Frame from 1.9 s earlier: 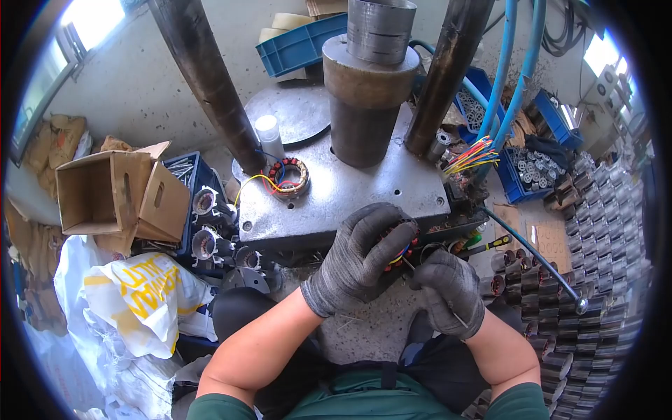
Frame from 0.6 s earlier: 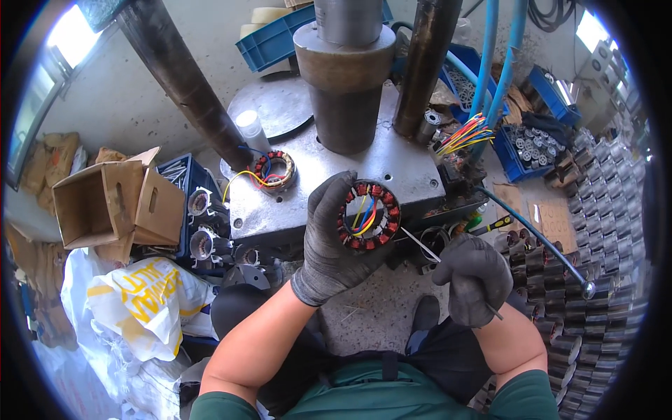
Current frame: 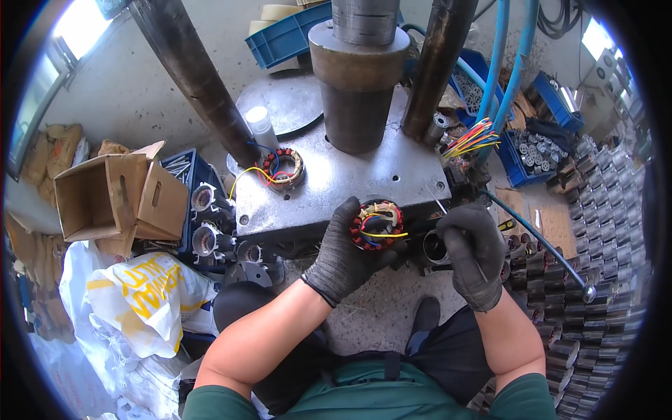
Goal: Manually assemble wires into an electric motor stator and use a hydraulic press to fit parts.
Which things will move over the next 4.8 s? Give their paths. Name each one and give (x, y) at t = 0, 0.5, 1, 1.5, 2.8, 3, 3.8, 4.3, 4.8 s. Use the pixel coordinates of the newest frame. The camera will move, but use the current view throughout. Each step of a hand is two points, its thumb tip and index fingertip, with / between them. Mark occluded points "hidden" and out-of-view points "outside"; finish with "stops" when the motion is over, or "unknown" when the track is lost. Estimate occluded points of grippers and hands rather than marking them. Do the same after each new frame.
copper-wound stator with colored wires: (378, 225) (394, 230) (395, 233) (394, 213) (359, 200) stops
thin metal rod tool: (449, 218) (450, 220) (456, 221) (463, 221) (434, 231) (431, 234) (423, 229) (432, 228) (424, 231)
left hand: (349, 196)/(384, 206) (354, 191)/(412, 219) (357, 194)/(404, 223) (407, 245)/(388, 191) (312, 179)/(382, 189) (312, 180)/(382, 191) (314, 178)/(381, 194) stops
right hand: (453, 231)/(450, 220) (428, 220)/(423, 199) (425, 215)/(412, 210) (434, 203)/(422, 203) (451, 230)/(441, 217) (438, 236)/(433, 220) (426, 224)/(417, 216) (443, 220)/(432, 213) (426, 227)/(418, 220)

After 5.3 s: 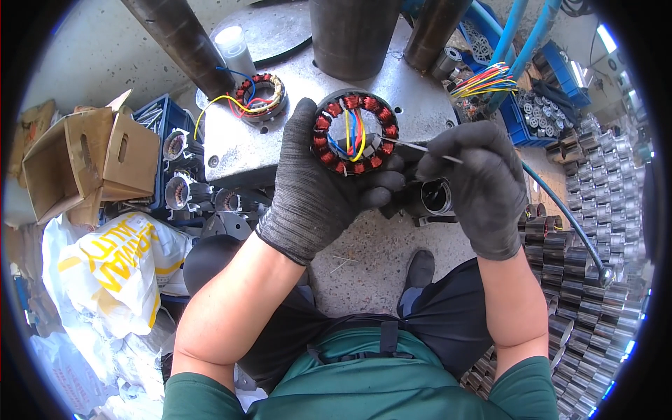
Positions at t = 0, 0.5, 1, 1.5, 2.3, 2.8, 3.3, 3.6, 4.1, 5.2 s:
copper-wound stator with colored wires: (354, 133) (353, 131) (347, 125) (347, 71) outside hidden outside outside outside hidden
thin metal rod tool: (430, 151) (471, 183) (485, 145) (397, 95) hidden hidden hidden hidden hidden hidden
left hand: (294, 101)/(384, 126) (292, 100)/(383, 126) (288, 96)/(375, 122) (397, 130)/(314, 31) outside unknown
right hand: (473, 150)/(456, 142) (500, 186)/(481, 163) (460, 126)/(467, 113) (411, 132)/(403, 114) (412, 146)/(405, 123) (401, 186)/(398, 165) (400, 195)/(398, 174) (397, 203)/(393, 181) (408, 212)/(401, 187) (449, 219)/(439, 213)

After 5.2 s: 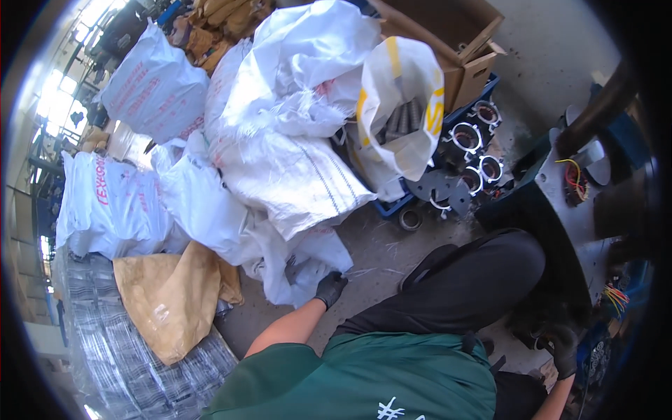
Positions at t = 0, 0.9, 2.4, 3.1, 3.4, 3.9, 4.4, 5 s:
crumpled gray wrapping paper: hidden hidden (378, 246) (386, 248) (392, 253) (399, 231) (400, 191) (421, 202)
cylindrical steel sleeve: hidden hidden (378, 246) (386, 252) (391, 255) (396, 240) (392, 245) (392, 245)
cylindrical steel sleeve: hidden hidden hidden (353, 234) (353, 234) (353, 234) (347, 225) (369, 233)
left hand: (340, 279)/(334, 274) (283, 261)/(282, 259) (363, 235)/(362, 227) (378, 256)/(384, 256) (378, 262)/(382, 261) (379, 244)/(382, 242) (359, 238)/(361, 231) (368, 234)/(363, 223)
right hand: (550, 334)/(550, 327) (546, 337)/(543, 330) (474, 206)/(467, 189) (433, 208)/(431, 203) (432, 213)/(432, 208) (430, 223)/(430, 211) (429, 185)/(425, 163) (439, 192)/(435, 166)

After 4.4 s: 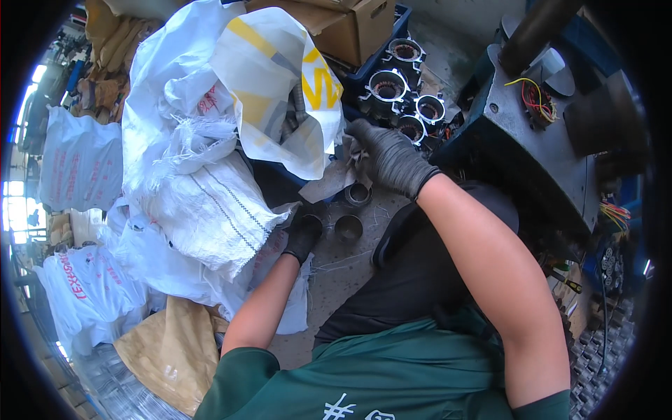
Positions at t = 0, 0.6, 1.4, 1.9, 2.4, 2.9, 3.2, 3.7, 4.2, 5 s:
crumpled gray wrapping paper: (338, 176) (365, 181) (354, 184) (360, 190) (341, 186) (351, 173) (359, 173) (361, 179) (379, 180) (352, 229)
cylindrical steel sleeve: (308, 217) (333, 218) hidden hidden (326, 236) (356, 233) stops
cylindrical steel sleeve: hidden hidden hidden hidden hidden hidden hidden (346, 261) (351, 242) hidden
left hand: (325, 224)/(325, 217) (333, 218)/(324, 208) (324, 216)/(327, 202) (330, 214)/(325, 206) (324, 239)/(326, 233) (286, 282)/(294, 264) (312, 270)/(311, 258) (339, 247)/(334, 249) (350, 227)/(342, 214) (353, 234)/(349, 202)
right hand: (369, 161)/(359, 136) (383, 164)/(371, 136) (359, 151)/(362, 143) (364, 172)/(361, 153) (349, 182)/(347, 146) (358, 150)/(364, 131) (362, 154)/(367, 136) (366, 154)/(370, 140) (377, 165)/(378, 144) (363, 235)/(344, 177)

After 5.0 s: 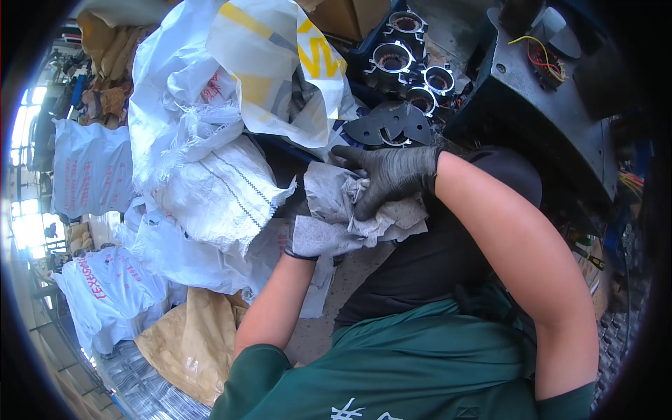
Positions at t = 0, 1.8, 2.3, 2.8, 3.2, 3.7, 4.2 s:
crumpled gray wrapping paper: (355, 207) (355, 95) (348, 98) (351, 99) (343, 100) (344, 91) (348, 90)
white plastic sack with red print: (268, 268) (293, 256) stops
left hand: (358, 213)/(350, 180) (281, 239)/(272, 228) (290, 259)/(278, 250) (288, 235)/(283, 231) (299, 245)/(296, 241) (320, 268)/(317, 254) (301, 264)/(300, 260)
right hand: (366, 212)/(341, 153) (373, 78)/(375, 70) (361, 89)/(366, 78) (367, 89)/(374, 76) (359, 90)/(369, 75) (356, 86)/(368, 72) (364, 82)/(374, 70)

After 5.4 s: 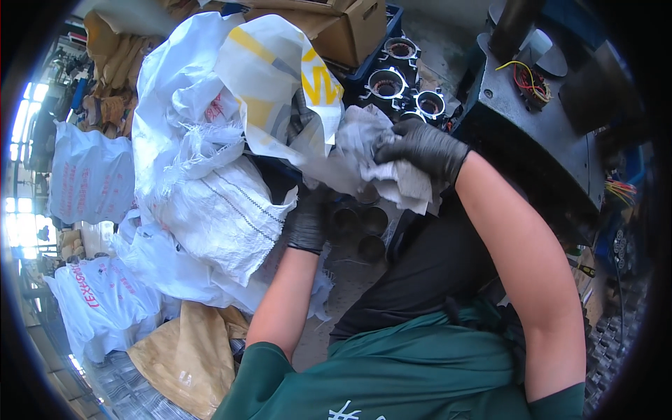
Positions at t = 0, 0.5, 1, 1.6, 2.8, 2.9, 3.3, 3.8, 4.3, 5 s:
crumpled gray wrapping paper: (373, 157) (346, 189) (368, 168) (370, 212) (365, 158) (355, 157) (365, 101) (357, 110) (346, 112) (377, 165)
cylindrical steel sleeve: (314, 191) (307, 209) (303, 219) hidden hidden hidden (314, 214) (314, 214) (314, 214) hidden
shiny cylindrical steel sleeve: hidden hidden hidden hidden (359, 234) (355, 238) (376, 231) stops
white plastic sack with red print: (268, 283) (268, 283) (268, 283) (268, 283) (268, 283) (268, 283) (268, 283) (286, 274) (282, 272) (298, 284)
left hand: (338, 199)/(335, 180) (327, 205)/(327, 196) (316, 217)/(308, 211) (337, 213)/(332, 185) (374, 178)/(353, 142) (372, 183)/(352, 154) (331, 275)/(330, 274) (272, 266)/(266, 266) (285, 269)/(277, 262) (284, 237)/(291, 223)
right hand: (381, 159)/(381, 149) (369, 191)/(370, 181) (364, 179)/(358, 158) (369, 227)/(361, 210) (369, 164)/(349, 143) (363, 167)/(346, 133) (389, 112)/(381, 96) (371, 121)/(367, 103) (367, 112)/(356, 99) (389, 158)/(365, 153)

